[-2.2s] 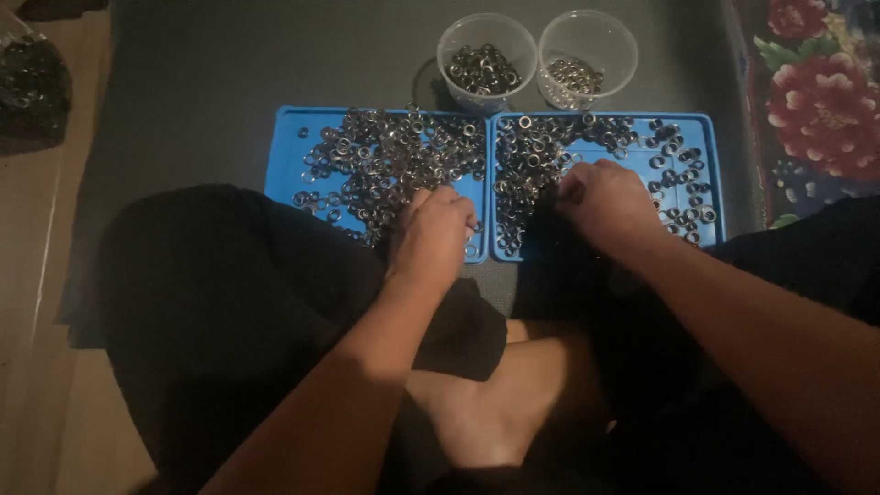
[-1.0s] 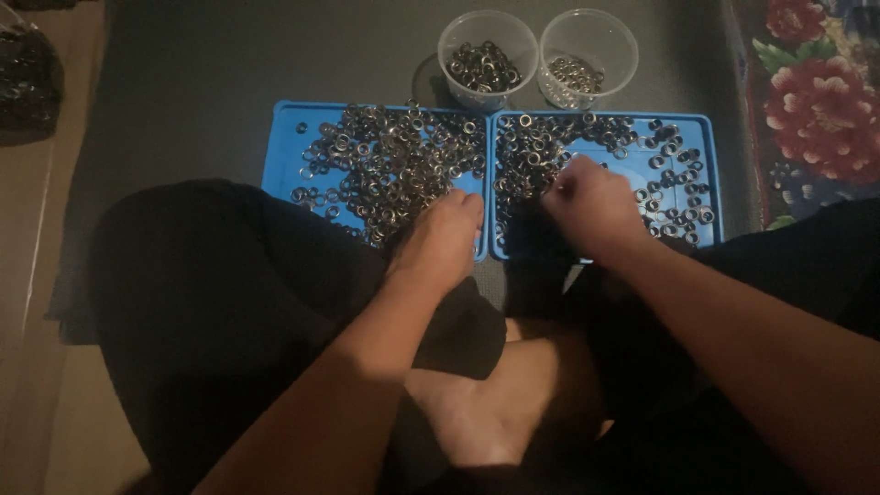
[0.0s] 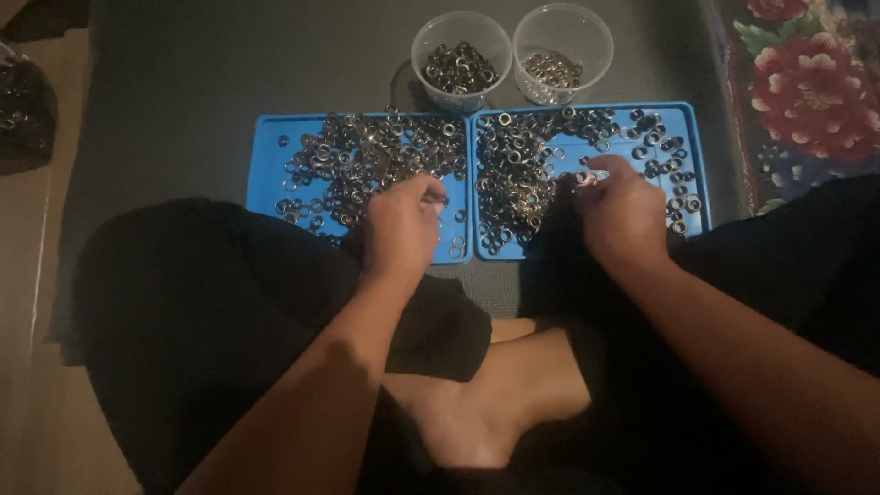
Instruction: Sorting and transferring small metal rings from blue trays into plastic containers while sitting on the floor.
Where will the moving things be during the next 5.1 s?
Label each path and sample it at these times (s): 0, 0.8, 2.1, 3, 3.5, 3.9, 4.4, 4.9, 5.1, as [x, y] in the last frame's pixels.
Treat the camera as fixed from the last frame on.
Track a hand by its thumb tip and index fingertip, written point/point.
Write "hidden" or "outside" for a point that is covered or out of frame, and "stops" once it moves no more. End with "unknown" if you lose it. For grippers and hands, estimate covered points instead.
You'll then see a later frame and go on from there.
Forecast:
small bunch of silver metal rings: [584, 179] hidden hidden [571, 190] [577, 196] hidden hidden hidden hidden
small bunch of silver metal rings: [436, 199] [452, 213] hidden hidden [445, 206] [441, 211] hidden hidden hidden
left hand: [436, 207]/[443, 199] [451, 218]/[449, 212] [434, 233]/[446, 217] [449, 233]/[453, 221] [449, 215]/[456, 212] [452, 218]/[449, 213] [462, 235]/[464, 210] [455, 229]/[447, 227] [456, 227]/[448, 218]
right hand: [591, 198]/[587, 173] [544, 205]/[537, 200] [537, 211]/[527, 204] [576, 191]/[578, 181] [557, 196]/[547, 188] [532, 208]/[529, 201] [540, 217]/[530, 198] [543, 214]/[540, 207] [561, 207]/[550, 201]

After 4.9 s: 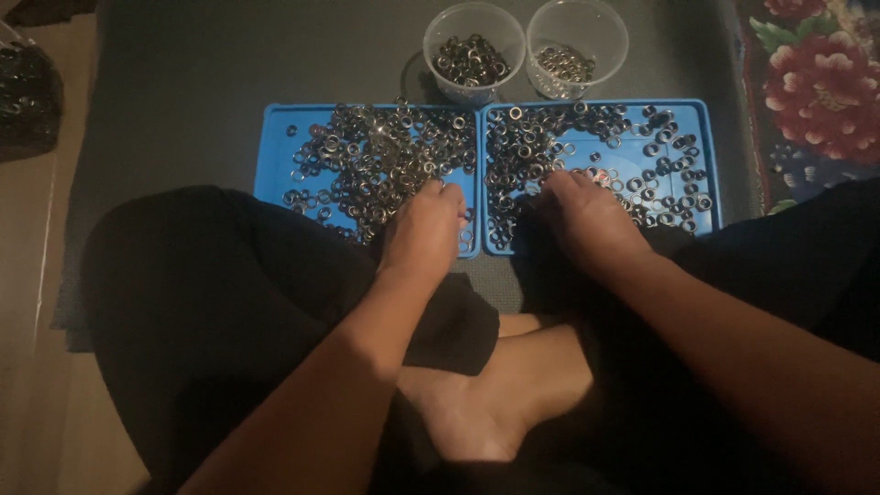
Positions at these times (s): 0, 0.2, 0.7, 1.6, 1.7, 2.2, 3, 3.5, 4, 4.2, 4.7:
small bunch of silver metal rings: hidden hidden [468, 200] [461, 197] [463, 198] [459, 177] hidden hidden hidden hidden hidden
left hand: [460, 222]/[452, 219] [462, 219]/[454, 210] [471, 209]/[470, 201] [466, 208]/[468, 200] [465, 209]/[469, 201] [484, 181]/[480, 171] [569, 40]/[560, 39] [485, 211]/[485, 198] [469, 219]/[467, 217] [461, 214]/[452, 205] [462, 213]/[452, 194]
right hand: [551, 208]/[548, 201] [570, 201]/[558, 194] [574, 204]/[548, 186] [635, 65]/[629, 59] [588, 66]/[600, 68] [601, 134]/[595, 122] [600, 191]/[592, 182] [561, 218]/[540, 199] [571, 204]/[563, 205] [571, 201]/[561, 198] [553, 202]/[547, 198]

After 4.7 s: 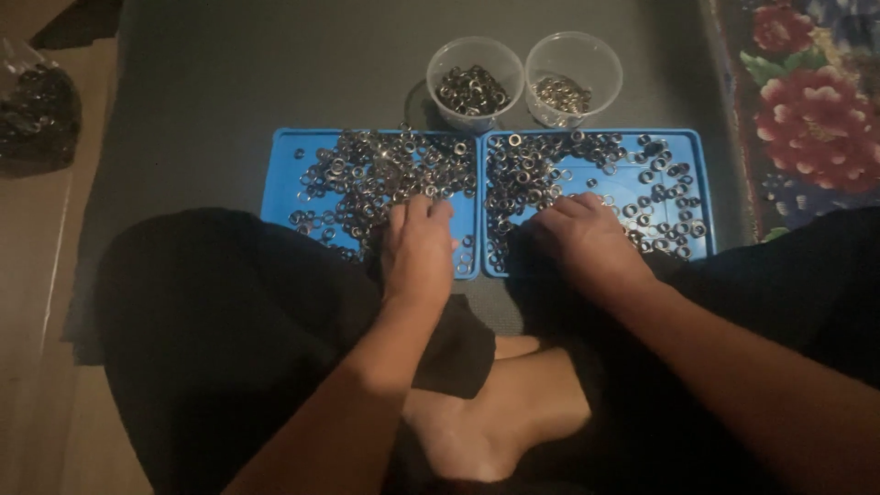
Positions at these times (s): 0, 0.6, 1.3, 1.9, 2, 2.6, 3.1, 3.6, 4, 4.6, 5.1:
left hand: [456, 241]/[447, 223] [448, 245]/[440, 239] [454, 221]/[447, 208] [510, 243]/[508, 222] [510, 243]/[508, 219] [465, 225]/[459, 220] [467, 246]/[443, 234] [456, 255]/[440, 237] [447, 244]/[438, 236] [465, 251]/[450, 243] [462, 235]/[450, 229]
right hand: [544, 233]/[538, 229] [543, 242]/[536, 235] [562, 226]/[551, 218] [548, 239]/[528, 232] [548, 239]/[529, 231] [553, 240]/[544, 225] [548, 236]/[536, 234] [546, 237]/[537, 230] [544, 236]/[538, 231] [578, 211]/[585, 203] [584, 190]/[577, 193]

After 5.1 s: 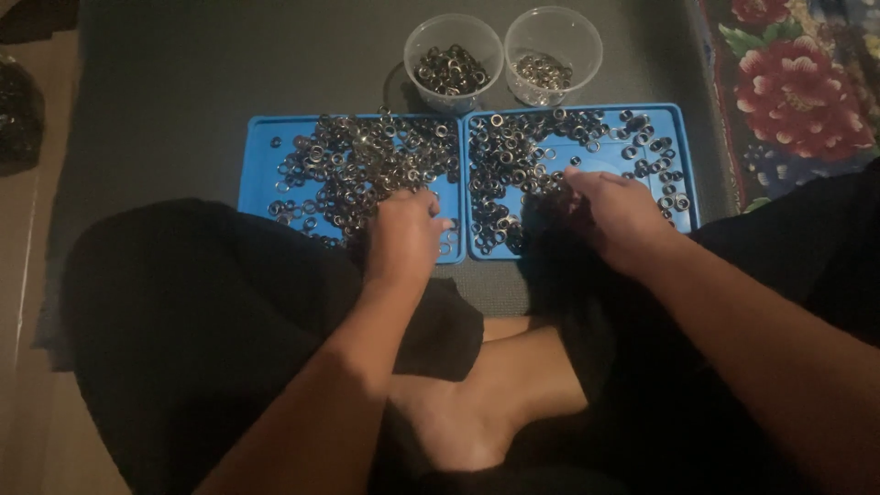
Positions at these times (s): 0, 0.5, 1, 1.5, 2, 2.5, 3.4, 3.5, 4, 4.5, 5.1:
left hand: [449, 224]/[437, 218] [461, 227]/[451, 218] [459, 225]/[447, 218] [433, 212]/[425, 205] [426, 209]/[433, 219] [429, 203]/[432, 201] [441, 206]/[432, 200] [434, 202]/[428, 200] [420, 226]/[418, 221] [431, 219]/[420, 220] [436, 241]/[435, 235]
right hand: [570, 174]/[564, 178] [542, 224]/[532, 207] [539, 216]/[528, 200] [549, 221]/[548, 202] [548, 214]/[546, 206] [572, 203]/[567, 185] [555, 196]/[560, 192] stops

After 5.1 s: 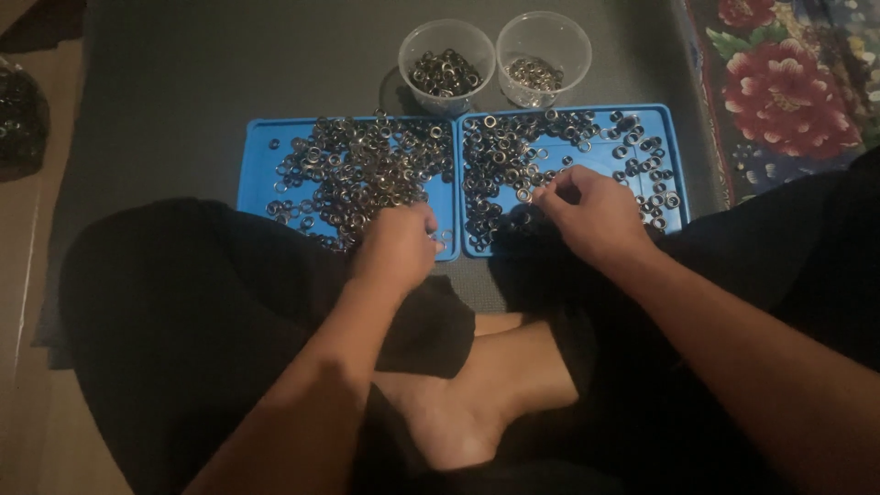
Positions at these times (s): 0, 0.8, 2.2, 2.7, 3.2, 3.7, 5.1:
left hand: [429, 243]/[428, 237] [450, 225]/[442, 223] [429, 199]/[418, 199] [442, 247]/[434, 235] [433, 235]/[430, 229] [425, 202]/[422, 197] [425, 194]/[420, 187]
right hand: [547, 194]/[552, 193] [543, 198]/[550, 195] [540, 198]/[553, 204] [535, 197]/[552, 207] [538, 199]/[553, 209] [548, 201]/[552, 197] [551, 214]/[545, 194]

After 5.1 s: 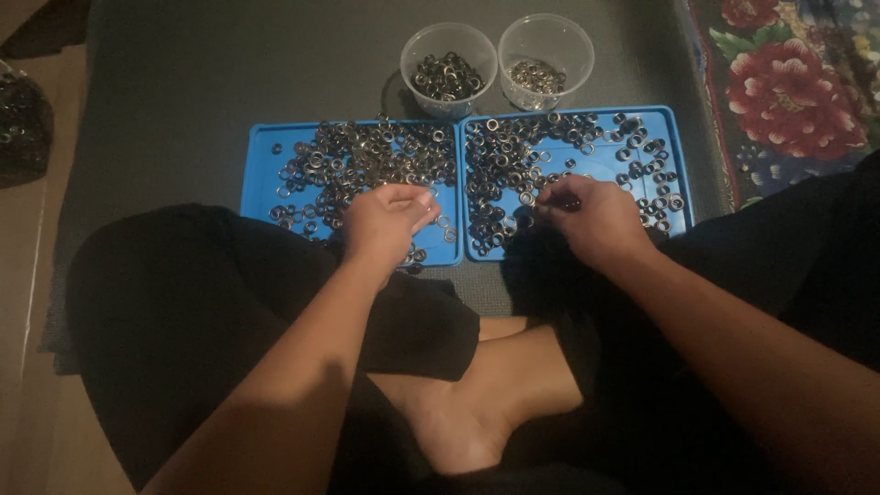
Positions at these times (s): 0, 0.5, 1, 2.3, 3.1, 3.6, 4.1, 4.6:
small bunch of shiny metal rings: [567, 203] hidden hidden hidden hidden [572, 192] [584, 194] [565, 198]
left hand: [424, 197]/[420, 190] [423, 201]/[423, 192] [431, 223]/[430, 207] [428, 220]/[425, 204] [441, 231]/[439, 221] [451, 245]/[453, 230] [445, 247]/[437, 241] [434, 217]/[432, 215]
right hand: [550, 216]/[544, 196] [550, 214]/[548, 198] [556, 213]/[554, 197] [533, 217]/[529, 208] [544, 209]/[537, 198] [561, 199]/[560, 186] [567, 197]/[566, 187] [556, 200]/[547, 188]

